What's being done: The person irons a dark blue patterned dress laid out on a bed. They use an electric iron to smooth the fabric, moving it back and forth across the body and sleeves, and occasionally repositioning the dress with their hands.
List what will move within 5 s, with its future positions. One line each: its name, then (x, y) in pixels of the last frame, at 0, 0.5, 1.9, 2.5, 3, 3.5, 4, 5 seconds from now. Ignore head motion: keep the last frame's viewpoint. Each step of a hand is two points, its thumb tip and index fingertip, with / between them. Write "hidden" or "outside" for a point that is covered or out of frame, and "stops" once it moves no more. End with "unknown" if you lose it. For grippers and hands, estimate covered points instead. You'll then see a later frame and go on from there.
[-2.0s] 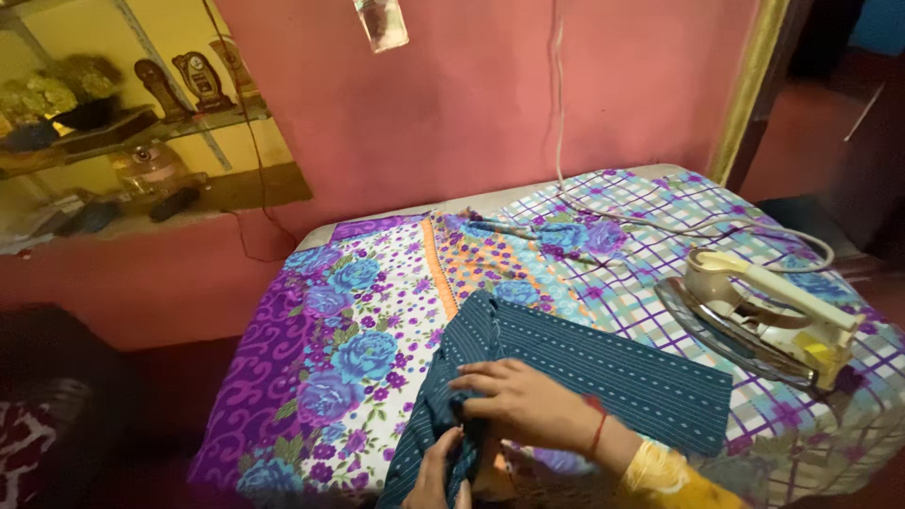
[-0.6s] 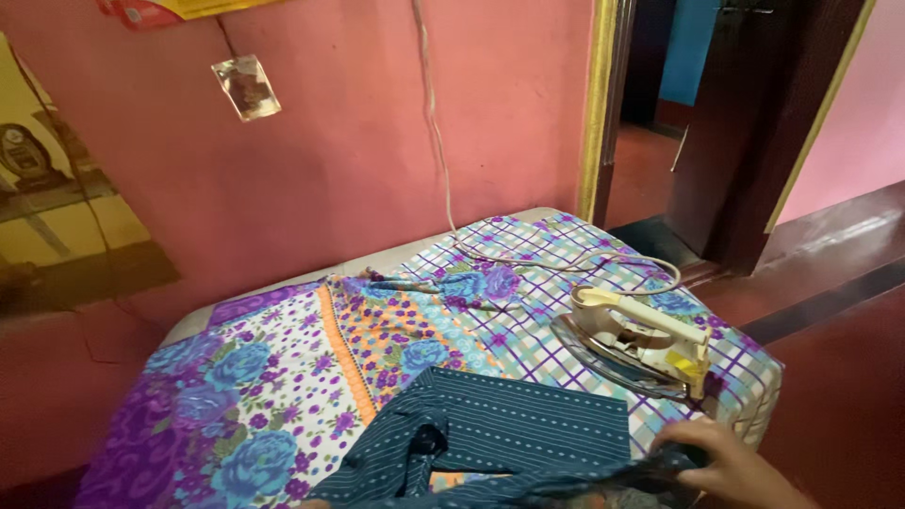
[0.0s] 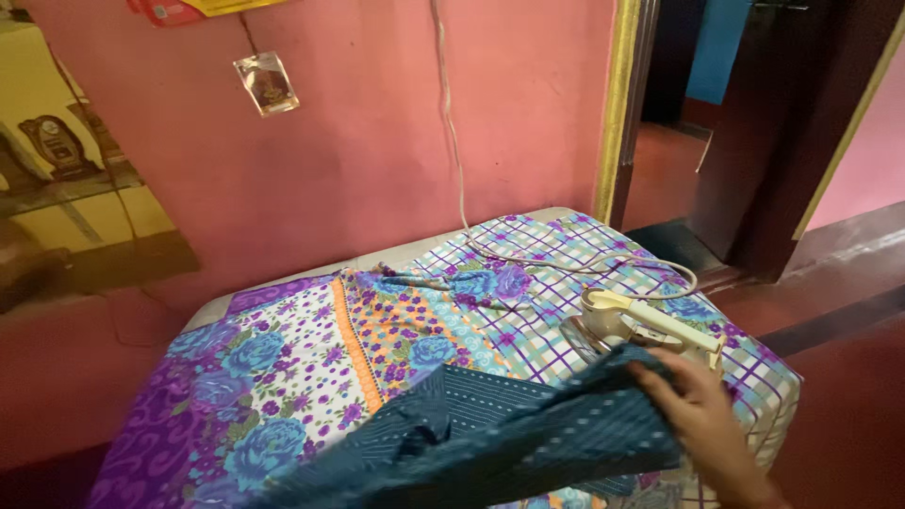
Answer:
dark blue patterned dress: (481, 438) (271, 418) (349, 413) (345, 415) (347, 419) (348, 418) (346, 416) (342, 424)
cream electric iron: (643, 332) (643, 332) (643, 332) (643, 332) (643, 332) (633, 344) (648, 369) (620, 389)
left hand: (291, 425)/(281, 405) (103, 356)/(98, 330) (438, 465)/(416, 407) (443, 468)/(421, 412) (442, 467)/(421, 410) (429, 454)/(423, 412) (425, 453)/(418, 412) (398, 498)/(356, 443)
right hand: (638, 371)/(625, 359) (609, 352)/(599, 347) (546, 428)/(536, 399) (562, 441)/(558, 388) (622, 359)/(641, 337) (605, 291)/(639, 314) (626, 313)/(638, 324) (582, 346)/(602, 363)

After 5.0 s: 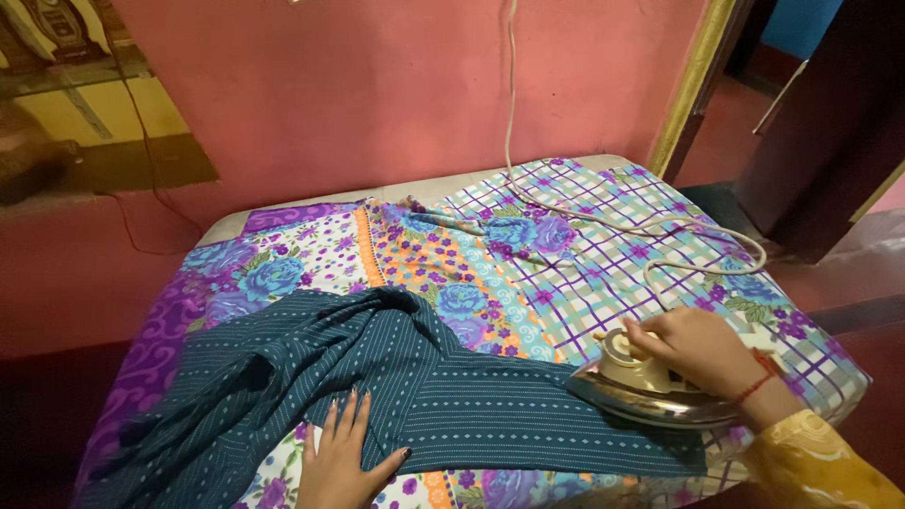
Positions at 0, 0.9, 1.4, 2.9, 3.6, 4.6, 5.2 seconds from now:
cream electric iron: (665, 382) (525, 379) (560, 395) (596, 419) (487, 427) (661, 456) (513, 431)
left hand: (401, 457)/(360, 395) (350, 461)/(336, 472) (347, 463)/(331, 476) (352, 470)/(341, 410) (354, 455)/(359, 409) (359, 457)/(357, 412) (355, 453)/(351, 408)
right hand: (628, 329)/(644, 349) (472, 321)/(506, 346) (505, 338)/(541, 361) (576, 394)/(597, 382) (453, 403)/(491, 391) (655, 430)/(677, 409) (486, 414)/(517, 394)

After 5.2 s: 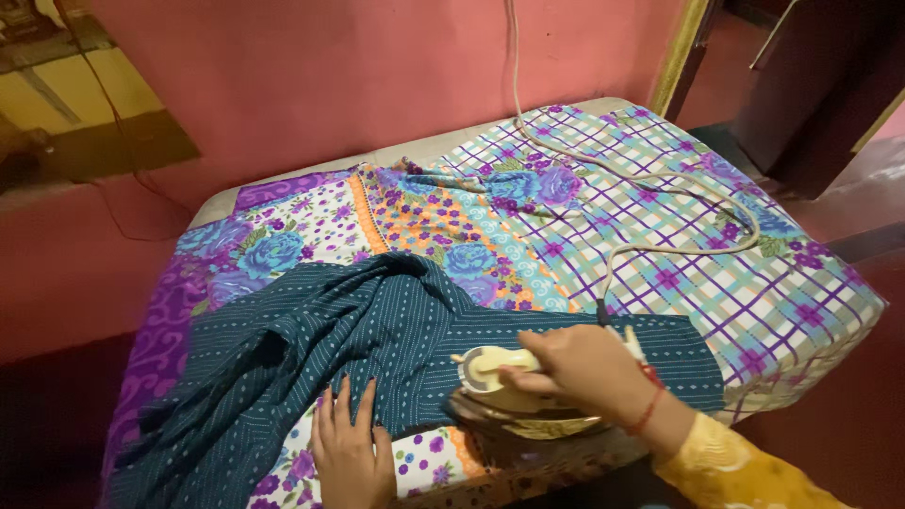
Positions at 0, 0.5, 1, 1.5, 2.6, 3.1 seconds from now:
cream electric iron: (540, 393) (494, 384) (594, 354) (686, 361) (516, 356) (556, 357)
left hand: (376, 427)/(367, 383) (390, 417)/(375, 381) (385, 423)/(369, 386) (384, 416)/(366, 381) stops
right hand: (507, 379)/(537, 355) (455, 363)/(504, 352) (559, 320)/(604, 313) (721, 344)/(661, 312) (475, 329)/(522, 317) (517, 316)/(568, 318)

